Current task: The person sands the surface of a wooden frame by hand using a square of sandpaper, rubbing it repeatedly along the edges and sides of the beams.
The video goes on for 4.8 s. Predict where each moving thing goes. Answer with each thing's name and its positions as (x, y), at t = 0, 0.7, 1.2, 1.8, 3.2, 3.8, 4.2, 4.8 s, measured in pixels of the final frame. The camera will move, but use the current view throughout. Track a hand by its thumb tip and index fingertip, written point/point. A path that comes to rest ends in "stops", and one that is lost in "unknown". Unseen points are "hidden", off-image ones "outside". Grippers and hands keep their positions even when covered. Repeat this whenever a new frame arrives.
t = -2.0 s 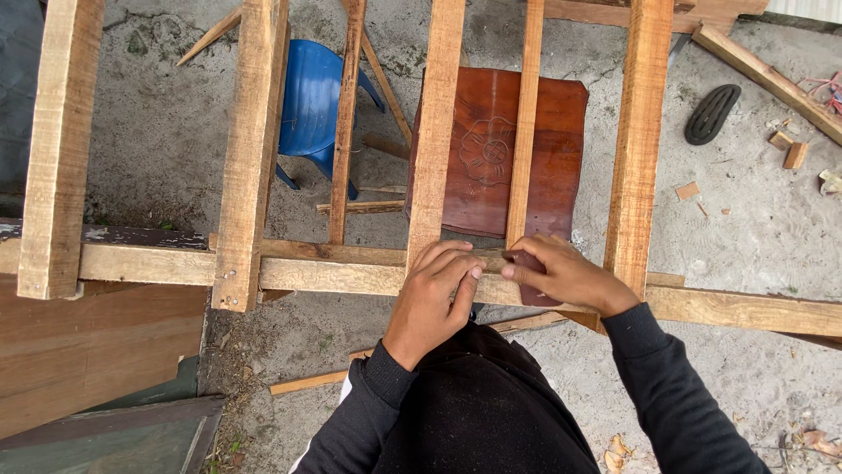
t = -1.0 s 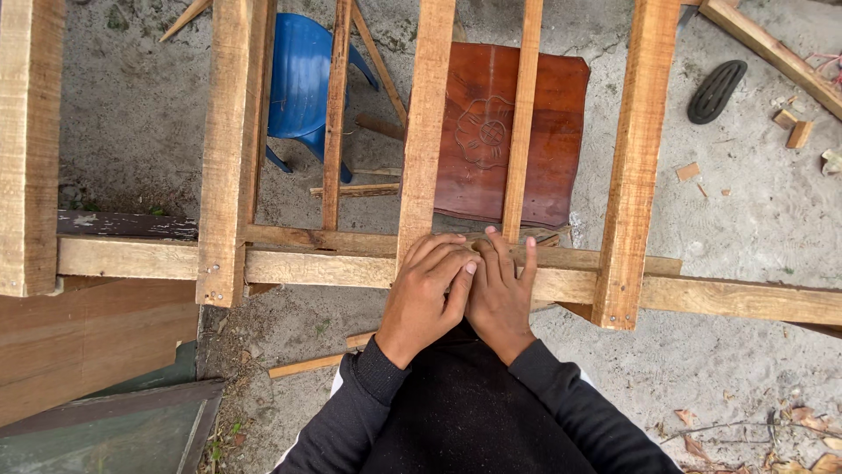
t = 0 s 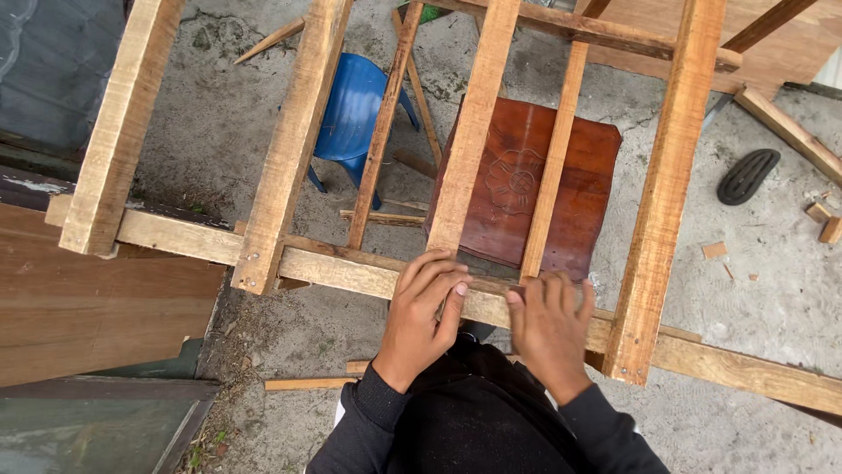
dark red sandpaper square: hidden hidden (525, 343) (480, 325) (337, 298) (295, 285) (308, 287) (289, 281)
left hand: (461, 287)/(466, 277) (464, 292)/(477, 277) (477, 298)/(486, 289) (396, 281)/(411, 272) (281, 225)/(290, 220) (269, 220)/(279, 215) (269, 214)/(279, 207) (263, 221)/(277, 217)
right hand: (508, 294)/(521, 285) (516, 295)/(523, 292) (522, 289)/(530, 289) (484, 270)/(495, 277) (343, 235)/(363, 237) (309, 224)/(323, 229) (313, 224)/(327, 230) (302, 230)/(311, 221)

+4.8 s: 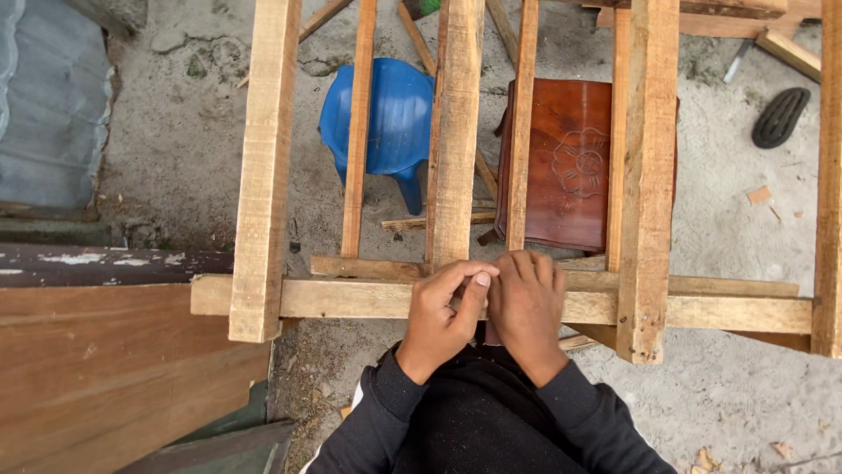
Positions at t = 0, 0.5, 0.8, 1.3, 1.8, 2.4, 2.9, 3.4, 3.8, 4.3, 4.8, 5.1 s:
dark red sandpaper square: (492, 330) (521, 311) (546, 290) hidden hidden hidden (570, 300) (511, 337) (497, 332) (517, 339) (489, 345) (489, 345)
left hand: (486, 276)/(495, 268) (490, 276)/(498, 271) (489, 274)/(497, 269) (495, 273)/(501, 270) (503, 283)/(507, 279) (502, 283)/(508, 278) (497, 280)/(503, 276) stops
right hand: (488, 271)/(496, 259) (494, 311)/(527, 269) (523, 325)/(528, 272) (504, 319)/(498, 289) (578, 310)/(546, 278) (502, 330)/(508, 283) (547, 320)/(561, 297) (514, 331)/(516, 323) (504, 328)/(505, 325) (520, 327)/(522, 327) (488, 331)/(491, 325) (486, 334)/(492, 333)

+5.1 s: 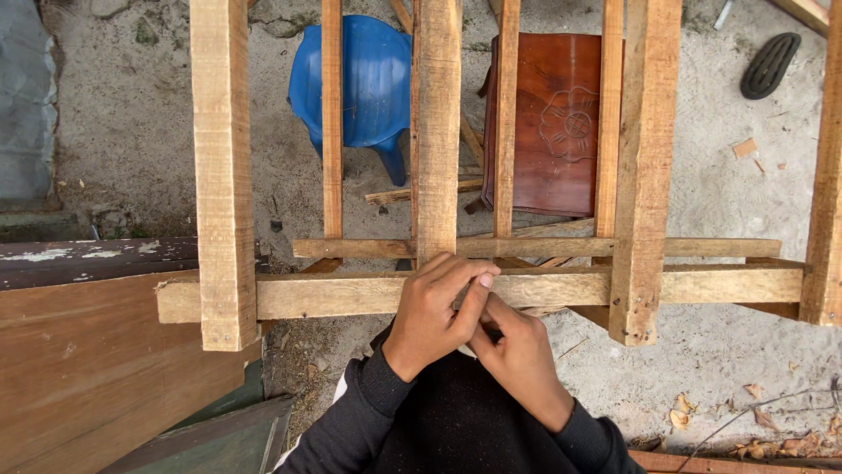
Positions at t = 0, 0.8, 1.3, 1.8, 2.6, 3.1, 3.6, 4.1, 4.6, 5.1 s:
dark red sandpaper square: (482, 336) (483, 336) (488, 336) (512, 334) (518, 333) (487, 327) (489, 333) (529, 324) (546, 275) (536, 280)
right hand: (478, 325)/(485, 323) (489, 314)/(494, 316) (497, 321)/(495, 315) (515, 312)/(515, 311) (519, 307)/(524, 306) (493, 313)/(501, 314) (493, 315)/(498, 317) (532, 306)/(533, 303) (548, 305)/(550, 291) (529, 295)/(531, 257)

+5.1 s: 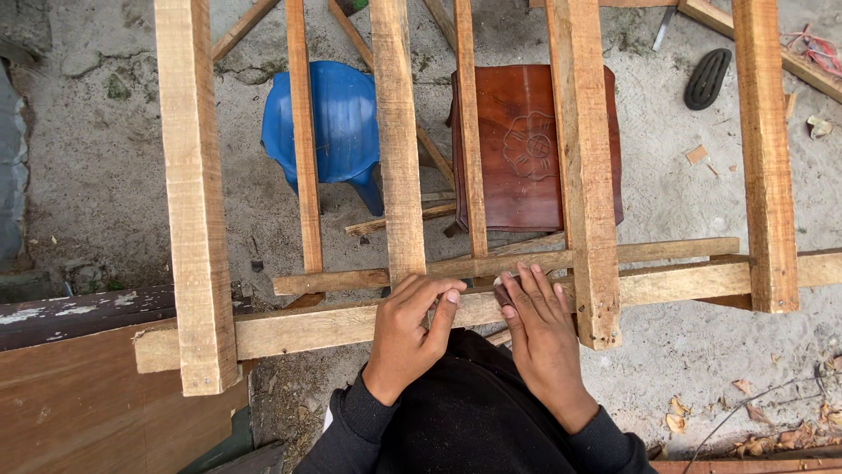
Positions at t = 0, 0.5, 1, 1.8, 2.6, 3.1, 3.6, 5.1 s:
dark red sandpaper square: (507, 295) (552, 304) (516, 293) (526, 302) (523, 298) (524, 294) (561, 298) (540, 309)
left hand: (453, 294)/(459, 287) (458, 294)/(465, 289) (457, 298)/(464, 292) (462, 297)/(466, 293) (460, 300)/(466, 294) (477, 315)/(479, 310) (491, 316)/(493, 307) (463, 338)/(465, 327)
right hand: (502, 310)/(500, 274) (513, 316)/(502, 284) (509, 315)/(508, 279) (541, 328)/(538, 280) (522, 313)/(527, 281) (526, 309)/(522, 284) (524, 317)/(511, 284) (503, 304)/(503, 277)

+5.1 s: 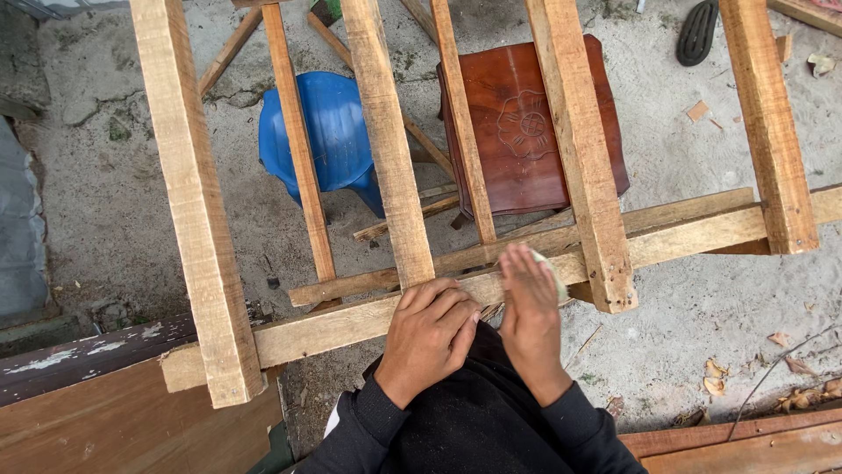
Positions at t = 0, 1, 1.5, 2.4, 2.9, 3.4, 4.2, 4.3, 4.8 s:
dark red sandpaper square: (549, 276) (520, 281) (465, 266) (390, 327) (387, 299) (368, 274) (296, 306) (287, 310) (325, 303)
left hand: (475, 315)/(476, 304) (452, 312)/(455, 312) (412, 317)/(417, 312) (341, 359)/(346, 349) (344, 353)/(344, 341) (350, 341)/(350, 327) (228, 366)/(236, 355) (222, 369)/(228, 356) (229, 372)/(236, 369)
right hand: (512, 277)/(507, 250) (489, 298)/(475, 276) (467, 289)/(457, 269) (395, 357)/(370, 333) (398, 333)/(368, 314) (378, 311)/(352, 288) (296, 336)/(286, 306) (279, 353)/(264, 327) (323, 332)/(311, 305)

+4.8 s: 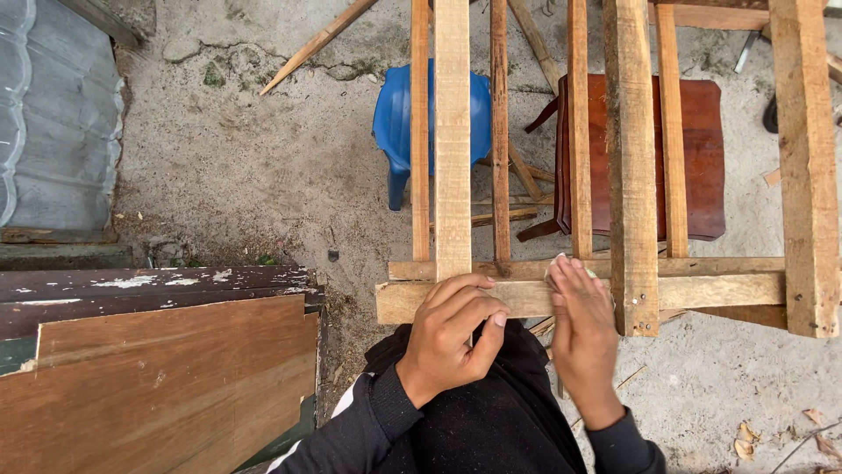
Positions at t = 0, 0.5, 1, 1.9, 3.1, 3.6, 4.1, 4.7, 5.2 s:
dark red sandpaper square: (558, 271) (539, 289) (552, 269) (521, 281) (455, 281) (460, 277) (459, 253) (456, 206) (457, 232)
left hand: (499, 315)/(502, 314) (512, 313)/(514, 306) (470, 272)/(481, 262) (461, 283)/(479, 278) (441, 210)/(458, 212) (445, 214)/(462, 217) (457, 186)/(470, 191) (488, 161)/(475, 166) (479, 137)/(481, 144)
right hand: (548, 299)/(540, 271) (513, 327)/(503, 299) (522, 296)/(519, 268) (500, 312)/(496, 284) (395, 284)/(457, 264) (431, 271)/(494, 257) (486, 244)/(487, 265) (492, 204)/(490, 231) (488, 227)/(488, 252)

